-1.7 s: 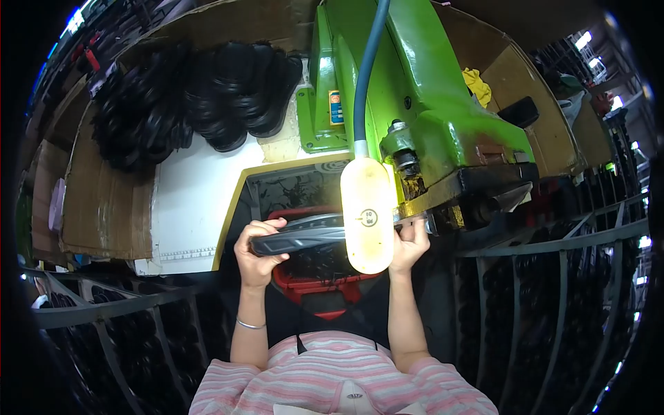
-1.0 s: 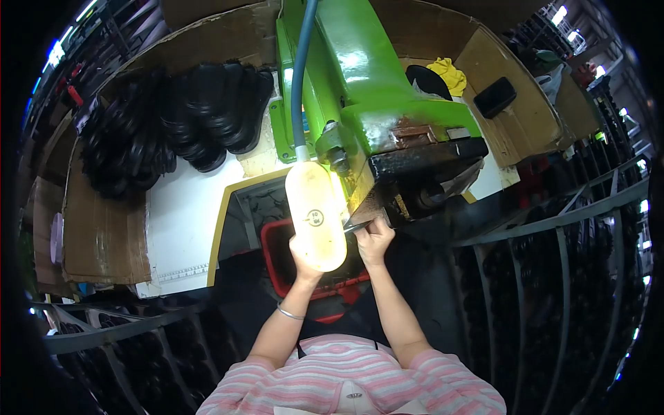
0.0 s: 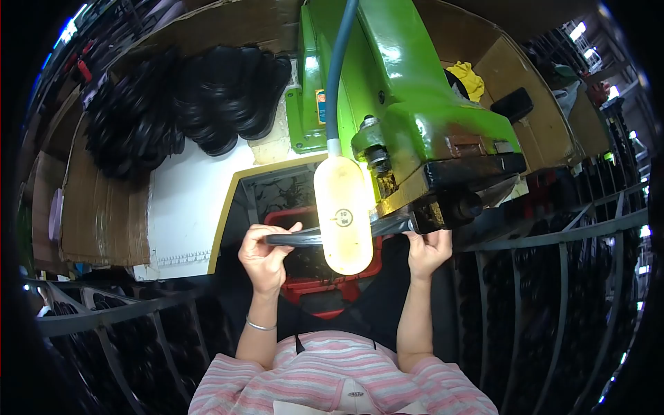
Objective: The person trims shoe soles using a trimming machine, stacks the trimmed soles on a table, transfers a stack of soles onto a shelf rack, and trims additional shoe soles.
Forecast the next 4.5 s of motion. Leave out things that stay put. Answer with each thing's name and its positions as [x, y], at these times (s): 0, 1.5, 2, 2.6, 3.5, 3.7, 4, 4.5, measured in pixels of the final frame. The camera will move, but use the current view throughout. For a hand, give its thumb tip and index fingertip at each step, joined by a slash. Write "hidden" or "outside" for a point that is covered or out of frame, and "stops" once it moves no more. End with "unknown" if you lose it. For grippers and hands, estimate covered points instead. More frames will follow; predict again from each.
black rubber shoe sole: [342, 233] [379, 225] [348, 279] [490, 167] [457, 86] stops
black rubber shoe sole: [220, 75] [220, 75] [220, 75] [220, 75] [223, 68] [201, 77] [270, 237] [377, 223]
left hand: [294, 240]/[276, 236] [324, 240]/[311, 226] [315, 300]/[320, 300] [358, 243]/[349, 245] [209, 104]/[225, 83] [192, 115]/[192, 98] [221, 294]/[205, 279] [342, 246]/[322, 231]
right hand: [404, 226]/[433, 206] [431, 221]/[454, 217] [365, 268]/[372, 243] [498, 196]/[504, 166] [487, 141]/[487, 136] [471, 182]/[473, 172] [368, 235]/[367, 209] [419, 223]/[451, 191]

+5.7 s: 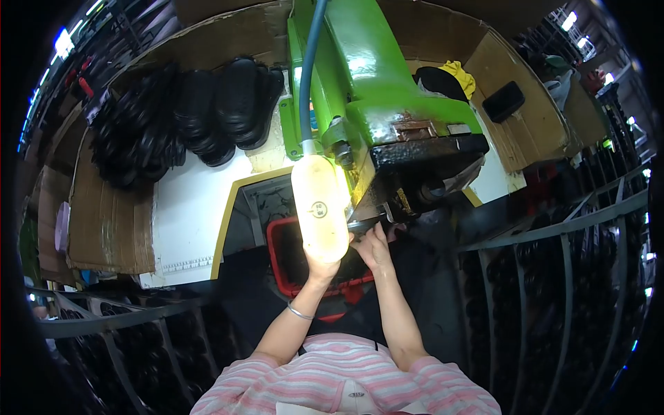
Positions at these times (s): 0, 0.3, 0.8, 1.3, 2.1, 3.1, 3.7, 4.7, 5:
black rubber shoe sole: [358, 224] [365, 221] [351, 228] [330, 233] [395, 220] [493, 178] [499, 156] [502, 165] [502, 165]
black dimpled shoe sole: [239, 91] [239, 91] [239, 91] [239, 91] [239, 91] [239, 91] [239, 91] [227, 113] [224, 112]
left hand: [346, 232]/[336, 221] [351, 226]/[341, 209] [294, 240]/[280, 235] [291, 241]/[285, 232] [358, 237]/[333, 215] [395, 381]/[425, 377] outside [219, 159]/[209, 153] [196, 137]/[189, 144]
right hand: [367, 227]/[368, 210] [408, 219]/[423, 206] [401, 224]/[426, 198] [350, 236]/[371, 213] [427, 222]/[448, 215] [495, 205]/[506, 189] [508, 178]/[513, 169] [429, 204]/[441, 191] [381, 214]/[388, 205]

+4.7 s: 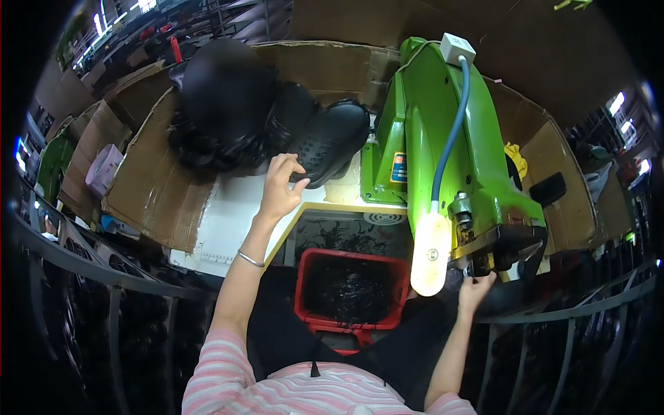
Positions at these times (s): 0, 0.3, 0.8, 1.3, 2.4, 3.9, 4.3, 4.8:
black dimpled shoe sole: [329, 140] [333, 141] [340, 165] [307, 251] [417, 276] [420, 276] [420, 276] [397, 277]
left hand: [308, 179]/[302, 171] [300, 152]/[292, 155] [334, 226]/[367, 190] [299, 277]/[302, 248] [371, 289]/[360, 269] [402, 282]/[396, 267] [364, 280]/[352, 271] [352, 283]/[351, 271]
right hand: [468, 270]/[481, 261] [426, 270]/[435, 264] [367, 257]/[371, 241] [390, 282]/[390, 258] [443, 278]/[476, 260] [451, 286]/[462, 276] [455, 280]/[478, 265] [409, 284]/[436, 271]

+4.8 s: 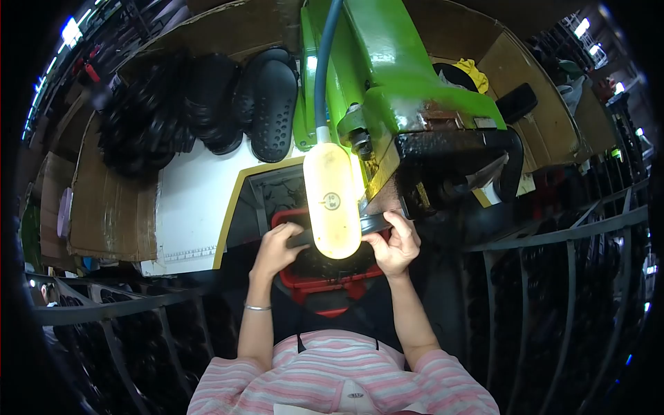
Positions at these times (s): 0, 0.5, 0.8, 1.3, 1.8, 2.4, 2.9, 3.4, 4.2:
black dimpled shoe sole: [348, 227] [365, 223] [396, 219] [339, 227] [429, 216] [396, 82] hidden hidden hidden
black dimpled shoe sole: [273, 110] [273, 110] [273, 110] [273, 110] [281, 105] [240, 216] [365, 234] [368, 220] [375, 212]
left hand: [307, 243]/[301, 230] [359, 238]/[343, 223] [365, 238]/[345, 214] [267, 256]/[259, 240] [276, 205]/[270, 184] [236, 237]/[225, 227] [314, 272]/[302, 254] [313, 245]/[300, 229] [340, 227]/[338, 213]
right hand: [361, 233]/[388, 212] [387, 228]/[392, 217] [447, 219]/[468, 219] [368, 228]/[411, 200] [438, 243]/[444, 213] [410, 82]/[409, 78] [431, 213]/[430, 191] [413, 211]/[438, 190] [356, 219]/[387, 200]

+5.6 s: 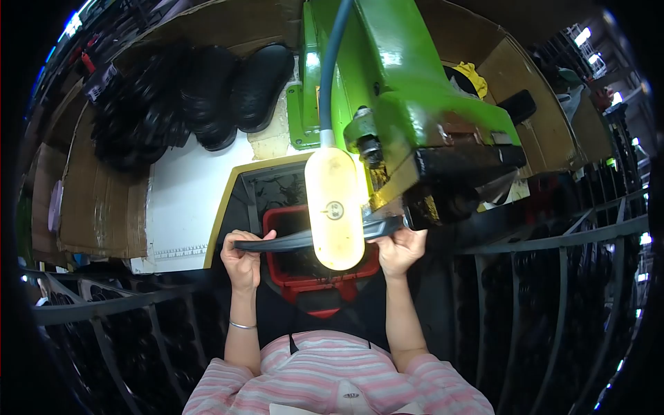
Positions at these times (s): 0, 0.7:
black dimpled shoe sole: [322, 238] [366, 224]
left hand: [260, 243]/[249, 244] [359, 239]/[339, 220]
right hand: [368, 232]/[406, 209] [374, 229]/[387, 214]

